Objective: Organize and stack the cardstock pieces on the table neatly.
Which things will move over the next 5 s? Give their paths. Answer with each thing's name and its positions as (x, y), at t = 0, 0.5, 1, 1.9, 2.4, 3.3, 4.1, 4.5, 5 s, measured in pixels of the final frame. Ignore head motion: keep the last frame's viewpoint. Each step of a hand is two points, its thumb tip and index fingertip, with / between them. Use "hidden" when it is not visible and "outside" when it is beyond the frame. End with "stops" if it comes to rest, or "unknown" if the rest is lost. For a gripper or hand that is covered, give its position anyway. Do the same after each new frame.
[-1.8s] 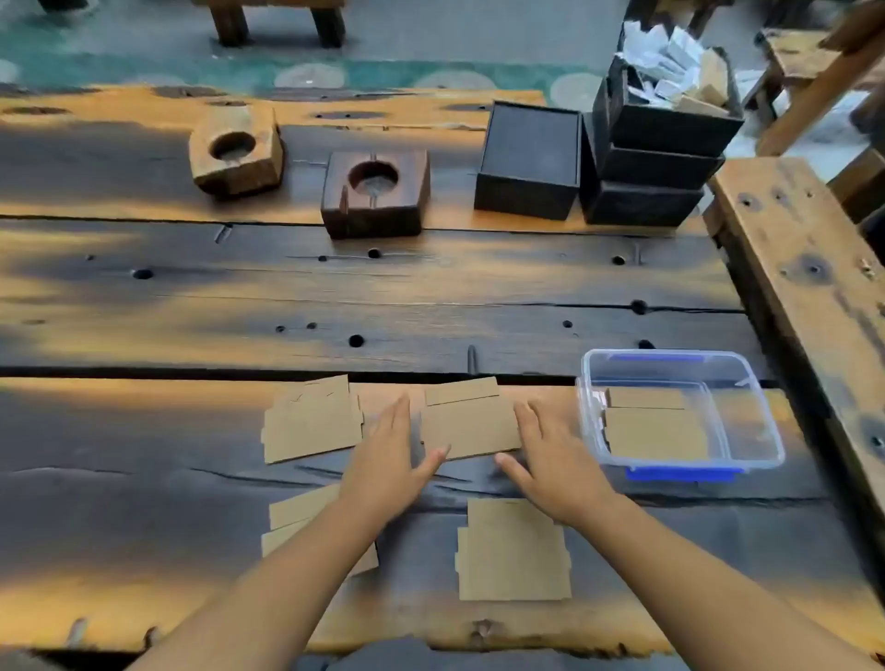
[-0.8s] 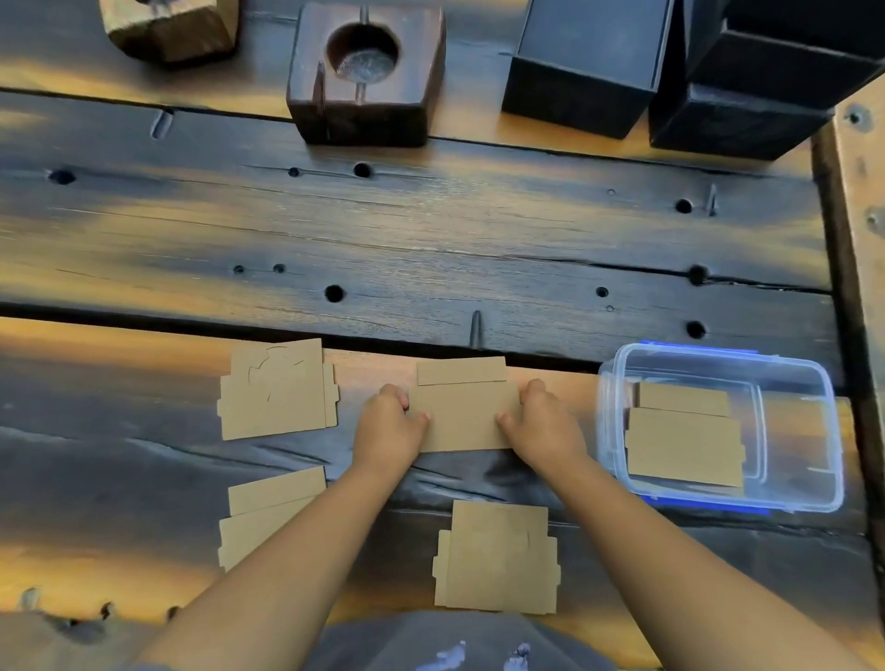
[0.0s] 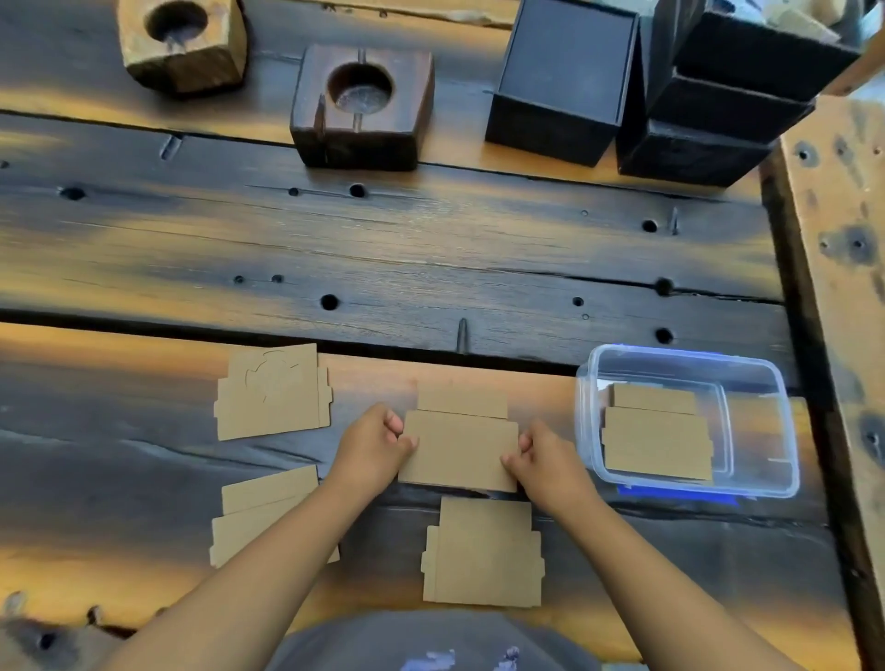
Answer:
brown cardstock piece: (460, 441) (481, 535) (488, 561) (485, 559) (488, 559) (358, 533) (266, 521) (267, 531) (268, 529)
left hand: (413, 436)/(399, 434) (429, 536)/(412, 532) (441, 560)/(425, 556) (435, 548)/(415, 542) (440, 560)/(424, 560) (303, 562)/(287, 558) (216, 546)/(197, 544) (217, 558)/(203, 557) (218, 553)/(193, 544)
right hand: (509, 454)/(523, 457) (537, 545)/(552, 549) (547, 571)/(558, 571) (548, 567)/(555, 565) (549, 576)/(551, 571) (422, 533)/(426, 527) (326, 515)/(327, 513) (329, 521)/(328, 517) (326, 518)/(336, 510)

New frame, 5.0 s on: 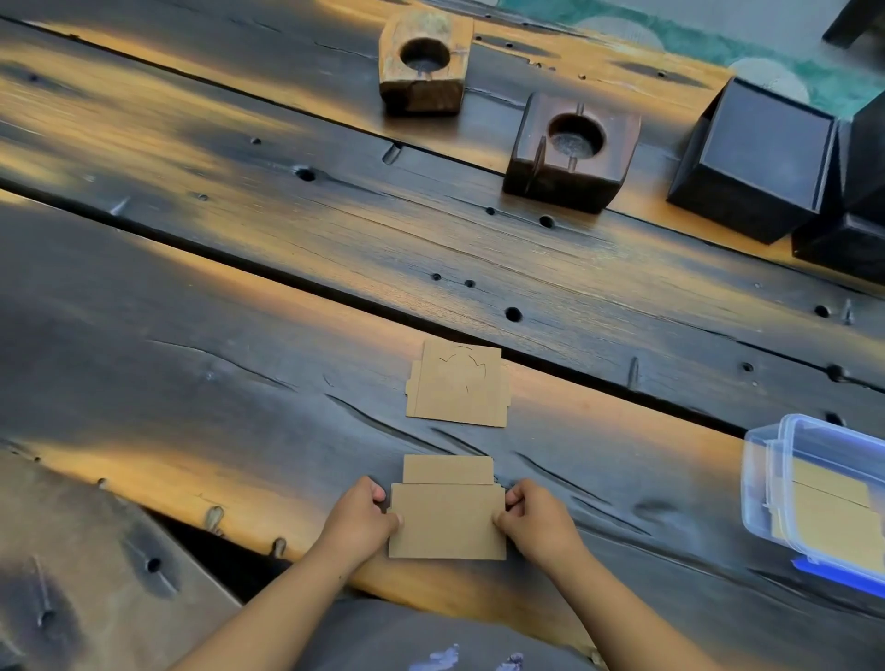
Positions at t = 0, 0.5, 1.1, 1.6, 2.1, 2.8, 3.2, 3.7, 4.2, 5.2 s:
brown cardstock piece: (448, 509) (446, 506) (458, 423) (459, 384) (461, 380) (472, 406) (524, 454) (724, 584) outside outside
left hand: (399, 519)/(382, 504) (396, 515)/(392, 508) (410, 428)/(405, 422) (415, 387)/(411, 378) (419, 381)/(409, 369) (429, 399)/(427, 390) (476, 444)/(468, 434) (670, 573)/(656, 558) outside/(827, 666) (880, 523)/(856, 506)
right hand: (502, 513)/(508, 508) (498, 513)/(506, 508) (502, 434)/(511, 429) (501, 393)/(512, 390) (503, 386)/(514, 380) (510, 417)/(521, 419) (570, 467)/(578, 464) (778, 608)/(775, 591) outside outside

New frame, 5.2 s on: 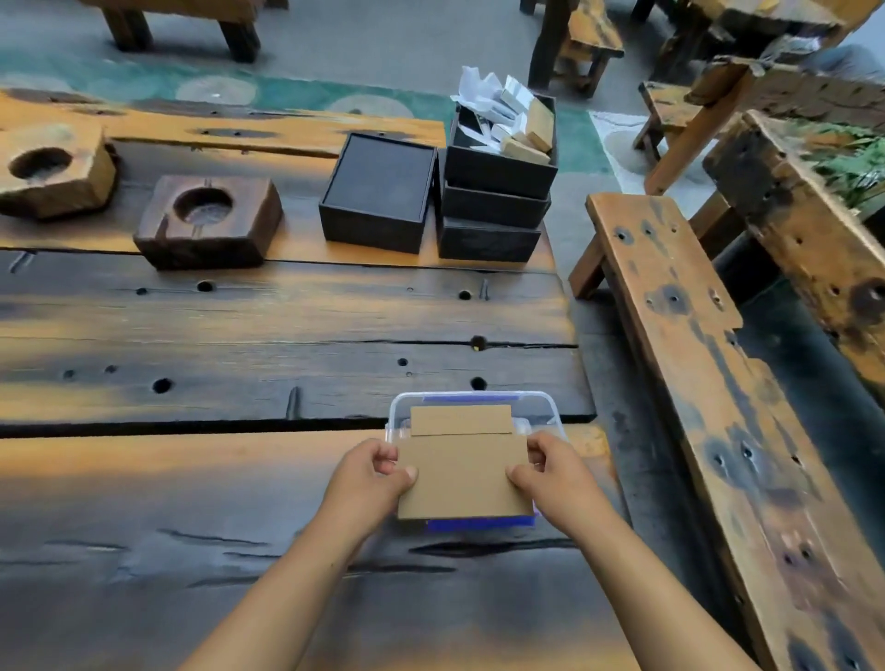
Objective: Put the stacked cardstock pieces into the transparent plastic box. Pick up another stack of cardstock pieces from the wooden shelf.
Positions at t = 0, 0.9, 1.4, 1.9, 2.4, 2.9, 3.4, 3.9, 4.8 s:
left hand: (411, 471)/(402, 462) (434, 471)/(434, 470) (435, 475)/(426, 467) (437, 478)/(428, 473) (443, 482)/(431, 474) (435, 489)/(431, 468) outside/(513, 654) outside unknown
right hand: (510, 470)/(510, 458) (524, 462)/(529, 462) (513, 468)/(518, 463) (509, 470)/(515, 463) (508, 470)/(516, 470) (516, 485)/(515, 471) outside outside unknown

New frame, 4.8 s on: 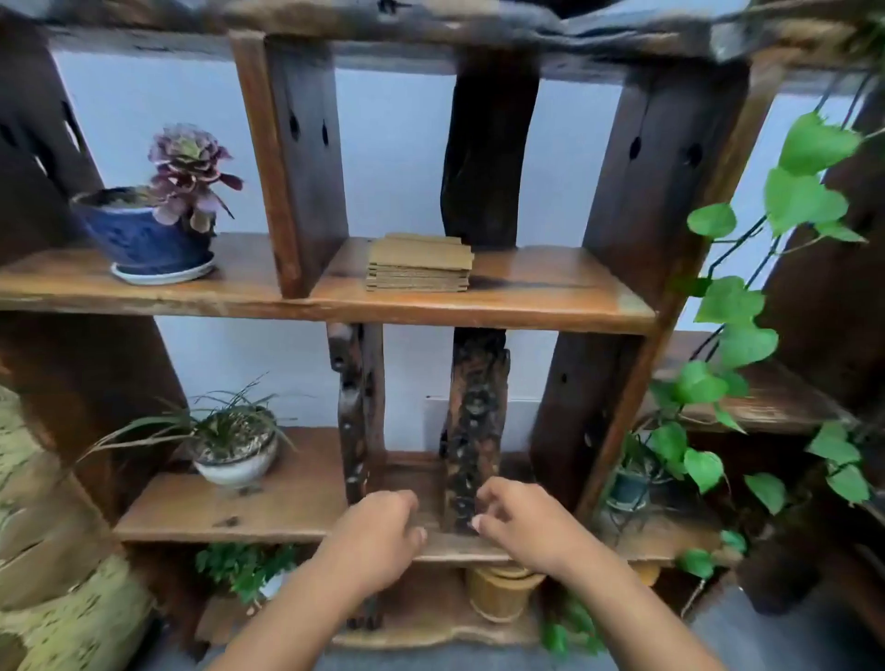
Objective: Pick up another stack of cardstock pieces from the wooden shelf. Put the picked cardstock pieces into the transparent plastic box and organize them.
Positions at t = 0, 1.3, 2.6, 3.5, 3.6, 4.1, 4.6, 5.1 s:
thick stack of brown cardstock: (419, 261) (420, 267) outside hidden hidden hidden hidden hidden
left hand: (423, 527)/(416, 516) (399, 254)/(366, 265) outside unknown
right hand: (472, 519)/(475, 502) (437, 262)/(459, 270) outside unknown

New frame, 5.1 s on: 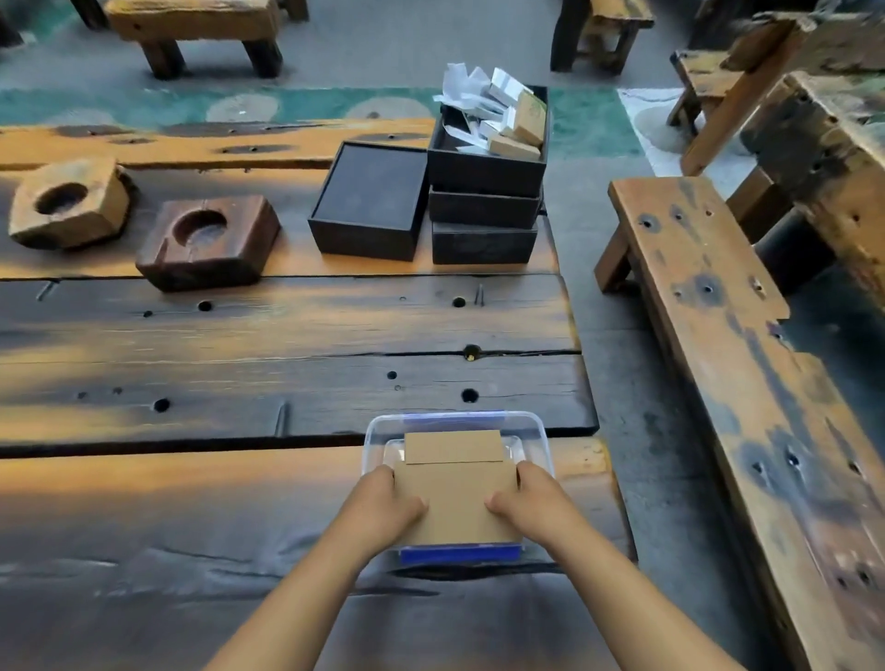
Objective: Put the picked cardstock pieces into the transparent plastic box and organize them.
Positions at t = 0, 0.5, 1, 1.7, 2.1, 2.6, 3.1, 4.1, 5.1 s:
thick stack of brown cardstock: (455, 490) (453, 501) (453, 501) (458, 503) (457, 508) stops
left hand: (422, 498)/(407, 487) (420, 508)/(405, 500) (430, 502)/(411, 489) (452, 492)/(429, 483) (442, 496)/(425, 487) (441, 498)/(425, 485) (444, 499)/(435, 484) (433, 523)/(416, 500) (425, 516)/(423, 502)
right hand: (491, 495)/(503, 486) (485, 506)/(501, 500) (479, 504)/(496, 481) (459, 478)/(478, 479) (461, 488)/(476, 482) (456, 477)/(473, 477) (461, 478)/(473, 466) (469, 498)/(480, 491) (474, 506)/(489, 499)

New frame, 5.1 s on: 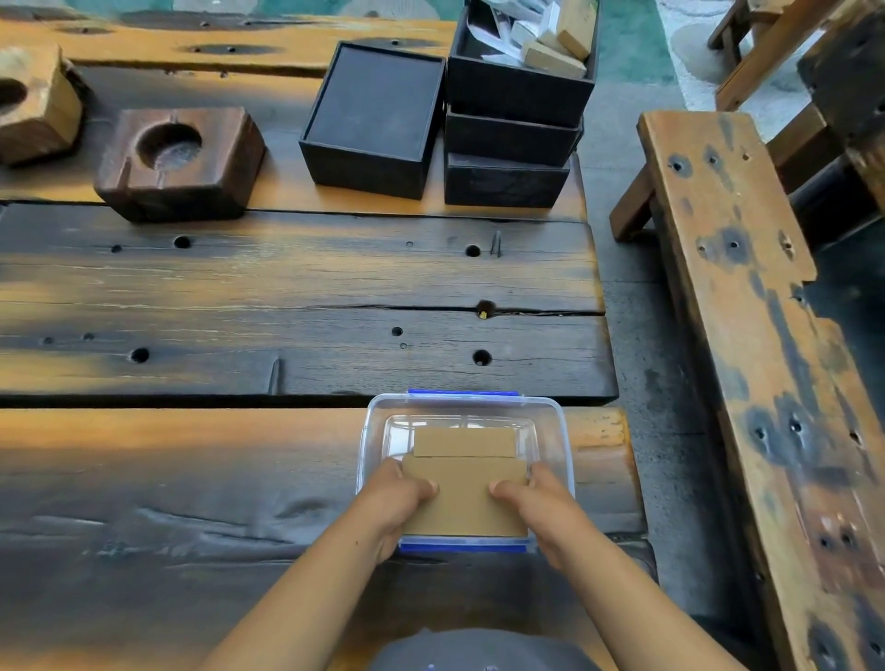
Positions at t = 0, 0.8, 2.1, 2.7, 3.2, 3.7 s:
left hand: (434, 489)/(431, 472) (453, 478)/(434, 463) (442, 488)/(425, 474) (440, 481)/(424, 462) (436, 478)/(422, 450) (364, 508)/(359, 458)
right hand: (487, 481)/(502, 471) (481, 472)/(488, 456) (474, 480)/(485, 451) (472, 460)/(484, 436) (484, 464)/(504, 450) (494, 505)/(537, 440)

